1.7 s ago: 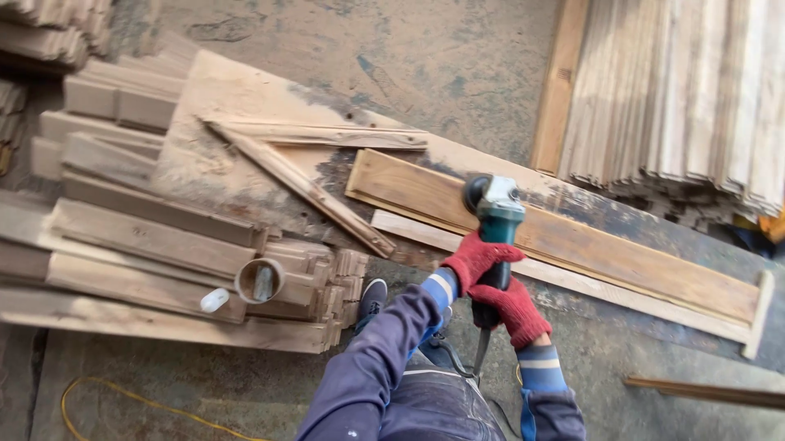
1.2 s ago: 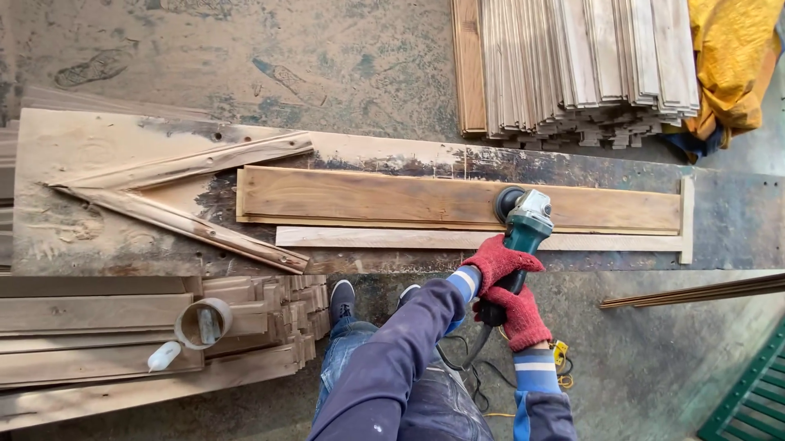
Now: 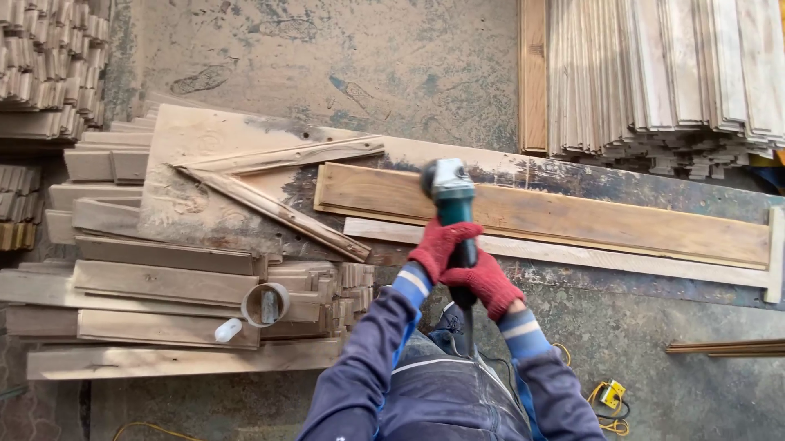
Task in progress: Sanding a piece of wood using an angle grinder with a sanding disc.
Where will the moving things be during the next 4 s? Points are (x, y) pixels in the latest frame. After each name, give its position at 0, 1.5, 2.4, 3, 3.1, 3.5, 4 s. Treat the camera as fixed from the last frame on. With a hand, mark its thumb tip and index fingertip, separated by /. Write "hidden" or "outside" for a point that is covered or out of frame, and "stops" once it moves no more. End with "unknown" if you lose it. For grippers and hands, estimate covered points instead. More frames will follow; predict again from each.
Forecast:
teal angle grinder with sanding disc: (455, 217) (483, 227) (397, 204) (380, 202) (403, 203) (453, 213) (374, 198)
left hand: (479, 226)/(466, 216) (510, 244)/(490, 229) (424, 211)/(411, 204) (409, 203)/(397, 200) (432, 207)/(418, 201) (481, 227)/(462, 214) (405, 203)/(389, 198)
right hand: (437, 280)/(451, 266) (461, 289)/(474, 279) (382, 273)/(397, 256) (376, 268)/(390, 250) (393, 269)/(406, 254) (436, 282)/(449, 272) (373, 267)/(386, 247)

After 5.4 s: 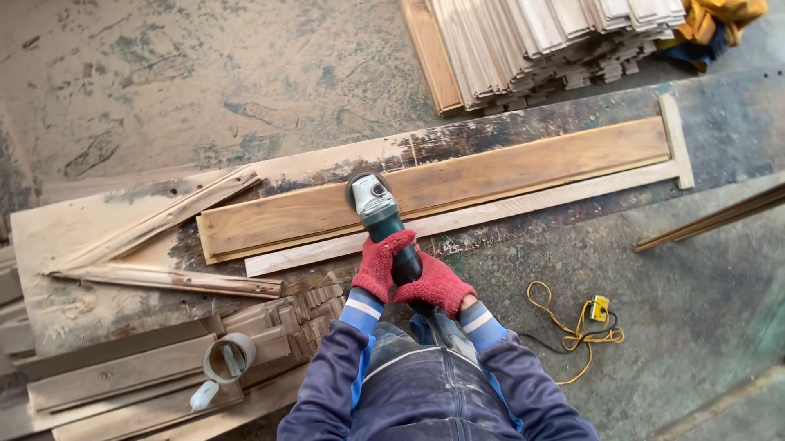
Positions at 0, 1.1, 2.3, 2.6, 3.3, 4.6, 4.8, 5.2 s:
teal angle grinder with sanding disc: (385, 227) (416, 225) (476, 195) (394, 209) (486, 195) (455, 191) (396, 203) (415, 201)
left hand: (415, 226)/(401, 224) (458, 225)/(434, 221) (512, 205)/(483, 195) (426, 205)/(403, 202) (522, 205)/(491, 196) (488, 199)/(464, 187) (427, 206)/(407, 196) (444, 205)/(424, 194)
right hand: (392, 299)/(403, 269) (425, 290)/(437, 278) (464, 257)/(481, 248) (400, 278)/(410, 253) (469, 257)/(483, 247) (446, 255)/(458, 244) (395, 272)/(405, 251) (411, 267)/(422, 249)

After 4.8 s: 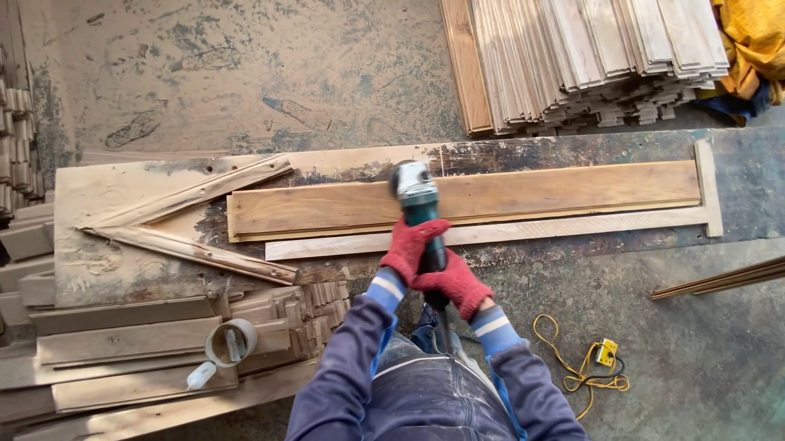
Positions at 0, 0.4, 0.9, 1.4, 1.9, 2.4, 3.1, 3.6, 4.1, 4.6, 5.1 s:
teal angle grinder with sanding disc: (421, 216) (440, 216) (487, 208) (369, 224) (483, 213) (371, 212) (530, 225) (457, 236) (490, 230) (446, 231) (545, 225)
left hand: (452, 223)/(432, 210) (469, 225)/(449, 211) (518, 224)/(496, 209) (401, 226)/(385, 223) (515, 228)/(489, 214) (401, 216)/(386, 209) (561, 245)/(531, 231) (496, 247)/(469, 235) (522, 245)/(496, 230) (485, 240)/(461, 233) (584, 244)/(550, 228)
right hand: (411, 284)/(423, 265) (427, 281)/(440, 265) (463, 271)/(477, 262) (375, 296)/(386, 270) (458, 275)/(471, 268) (368, 284)/(379, 260) (498, 288)/(509, 280) (444, 305)/(459, 288) (466, 296)/(482, 287) (440, 304)/(450, 280) (514, 288)/(526, 281)

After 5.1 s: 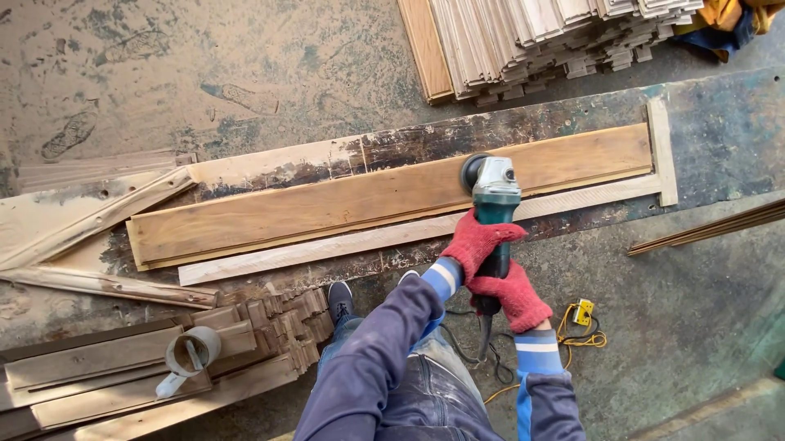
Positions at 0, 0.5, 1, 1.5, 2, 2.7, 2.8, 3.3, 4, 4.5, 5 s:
teal angle grinder with sanding disc: (494, 216) (444, 229) (455, 233) (466, 211) (424, 215) (425, 229) (401, 234) (251, 261) (363, 239) (392, 240) (275, 268)
left hand: (531, 235)/(502, 217) (484, 238)/(458, 227) (493, 244)/(467, 229) (503, 220)/(478, 207) (463, 220)/(438, 210) (443, 248)/(438, 235) (419, 250)/(414, 238) (276, 253)/(273, 248) (388, 244)/(378, 231) (415, 251)/(403, 233) (298, 261)/(294, 256)
right hand: (467, 286)/(482, 275) (438, 302)/(452, 281) (442, 307)/(458, 291) (452, 278)/(467, 265) (424, 285)/(438, 268) (425, 294)/(425, 287) (406, 300)/(407, 292) (268, 333)/(281, 309) (361, 312)/(376, 297) (388, 307)/(399, 295) (296, 334)/(310, 307)

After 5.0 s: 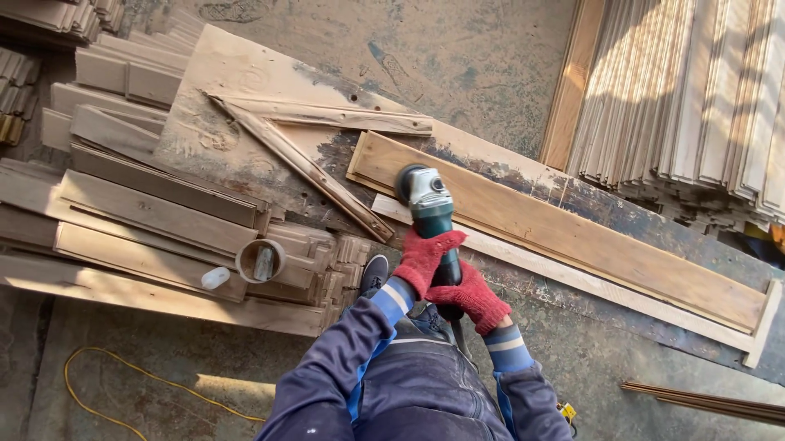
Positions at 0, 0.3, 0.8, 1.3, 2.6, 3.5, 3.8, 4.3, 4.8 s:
teal angle grinder with sanding disc: (433, 227) (482, 248) (555, 277) (454, 232) (425, 233) (365, 197) (423, 216) (505, 255) (389, 178)
left hand: (468, 236)/(444, 226) (511, 261)/(489, 244) (581, 303)/(552, 279) (484, 246)/(462, 231) (459, 242)/(439, 232) (400, 204)/(382, 197) (455, 226)/(437, 217) (523, 275)/(512, 262) (411, 185)/(399, 187)
right hand: (424, 295)/(439, 279) (458, 314)/(472, 305) (514, 326)/(520, 323) (434, 299)/(447, 291) (412, 303)/(428, 287) (355, 273)/(373, 252) (404, 288)/(421, 274) (472, 311)/(470, 310) (370, 246)/(392, 226)

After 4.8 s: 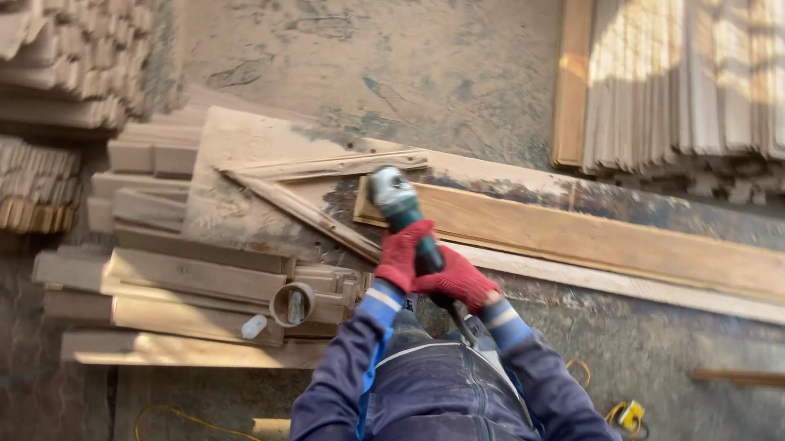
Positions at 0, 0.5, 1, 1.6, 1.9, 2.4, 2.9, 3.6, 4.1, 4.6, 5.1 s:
teal angle grinder with sanding disc: (405, 219) (524, 257) (503, 253) (553, 273) (489, 240) (566, 252) (498, 229) (577, 253) (526, 246) (402, 220) (557, 256)
left hand: (427, 220)/(416, 222) (552, 274)/(536, 257) (531, 269)/(514, 254) (586, 295)/(557, 276) (524, 252)/(499, 242) (592, 268)/(569, 249) (528, 238)/(503, 225) (609, 271)/(579, 249) (558, 262)/(532, 243) (432, 221)/(416, 224) (589, 273)/(559, 255)
right hand: (399, 293)/(416, 267) (493, 318)/(509, 304) (470, 313)/(487, 299) (512, 325)/(528, 321) (468, 308)/(483, 289) (525, 306)/(541, 300) (482, 297)/(494, 278) (542, 308)/(553, 303) (500, 313)/(513, 301) (409, 296)/(420, 269) (527, 313)/(538, 312)

